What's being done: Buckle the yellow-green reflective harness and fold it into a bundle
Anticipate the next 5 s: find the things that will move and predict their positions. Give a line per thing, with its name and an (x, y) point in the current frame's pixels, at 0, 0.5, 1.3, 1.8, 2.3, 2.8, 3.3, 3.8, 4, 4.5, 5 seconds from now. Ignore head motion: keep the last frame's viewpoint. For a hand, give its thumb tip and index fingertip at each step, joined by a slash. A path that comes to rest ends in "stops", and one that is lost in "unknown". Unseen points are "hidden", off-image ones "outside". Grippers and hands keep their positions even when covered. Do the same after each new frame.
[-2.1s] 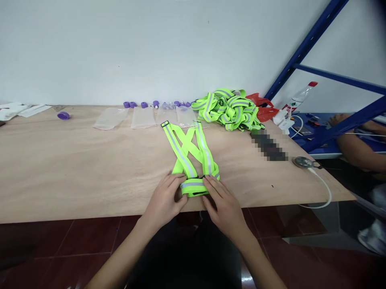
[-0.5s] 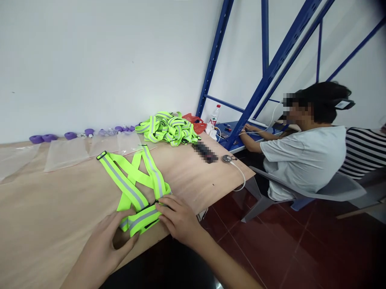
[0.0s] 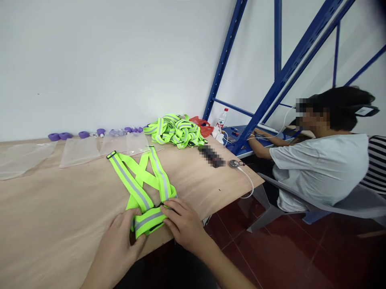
yellow-green reflective harness: (144, 193) (144, 194) (143, 190) (147, 196) (148, 196) (145, 197) (147, 197) (149, 201) (149, 199) (147, 193) (149, 189)
left hand: (139, 229)/(141, 217) (138, 242)/(142, 216) (147, 238)/(152, 213) (145, 245)/(153, 220) (143, 241)/(153, 218) (136, 241)/(153, 221) (149, 247)/(150, 218) (146, 248)/(153, 222) (150, 249)/(155, 222) (146, 229)/(149, 226) (146, 204)/(145, 201)
right hand: (164, 218)/(158, 209) (161, 219)/(158, 215) (162, 221)/(159, 214) (158, 239)/(158, 221) (165, 235)/(157, 226) (170, 230)/(157, 226) (169, 238)/(160, 226) (171, 240)/(161, 230) (172, 237)/(160, 228) (168, 219)/(161, 214) (164, 196)/(161, 198)

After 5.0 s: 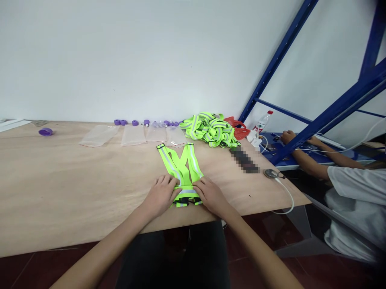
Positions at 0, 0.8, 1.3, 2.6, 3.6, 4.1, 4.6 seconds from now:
yellow-green reflective harness: (183, 177) (181, 175) (183, 175) (184, 178) (182, 166) stops
left hand: (180, 188)/(178, 186) (179, 183)/(185, 180) (192, 179)/(200, 171) (191, 182)/(199, 175) (186, 180)/(196, 173) (185, 170)/(190, 169) (181, 159)/(191, 157)
right hand: (194, 186)/(191, 187) (187, 197)/(183, 193) (177, 203)/(178, 188) (180, 212)/(178, 197) (180, 183)/(180, 185) (178, 172)/(182, 178) (179, 172)/(182, 171)

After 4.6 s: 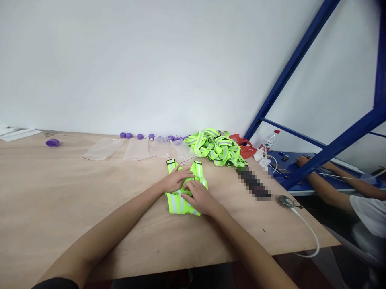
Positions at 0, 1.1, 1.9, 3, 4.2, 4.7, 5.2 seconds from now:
yellow-green reflective harness: (186, 189) (189, 187) (188, 187) (188, 188) (191, 186) stops
left hand: (185, 179)/(196, 176) (191, 216)/(197, 198) (191, 215)/(198, 197) (194, 216)/(198, 192) (191, 205)/(188, 197) (187, 176)/(194, 177) (189, 170)/(191, 175)
right hand: (183, 194)/(186, 193) (190, 185)/(188, 177) (196, 201)/(199, 182) (190, 219)/(190, 187) (195, 203)/(195, 194) (195, 186)/(197, 193) (195, 180)/(200, 188)

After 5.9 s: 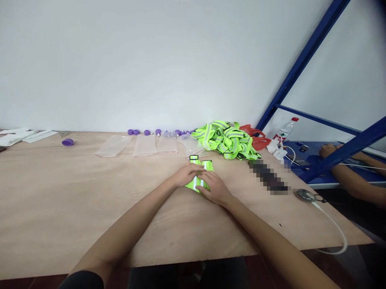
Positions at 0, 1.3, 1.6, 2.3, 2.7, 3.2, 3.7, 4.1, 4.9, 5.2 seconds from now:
left hand: (199, 170)/(207, 171) (206, 172)/(204, 180) unknown
right hand: (196, 185)/(195, 179) (194, 197)/(195, 186) (193, 196)/(195, 186) (193, 197)/(196, 187) (193, 195)/(196, 186) (203, 194)/(200, 181) (213, 192)/(208, 182) (212, 177)/(209, 177) (209, 166)/(212, 165) (208, 166)/(208, 165)

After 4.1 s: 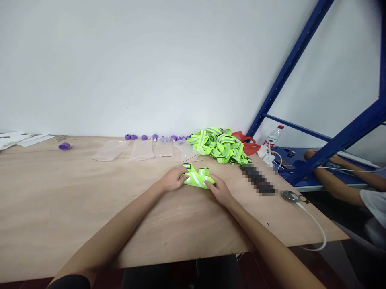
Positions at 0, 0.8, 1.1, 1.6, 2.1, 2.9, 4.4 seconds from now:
left hand: (190, 175)/(191, 177) (190, 165)/(189, 169) (189, 165)/(190, 161) (189, 165)/(190, 166) (188, 165)/(188, 166) (188, 166)/(193, 165) (198, 169)/(196, 169)
right hand: (206, 180)/(203, 180) (203, 170)/(207, 169) (202, 170)/(203, 169) (202, 169)/(204, 172) (200, 180)/(205, 166) (199, 177)/(203, 165) (197, 174)/(201, 171)

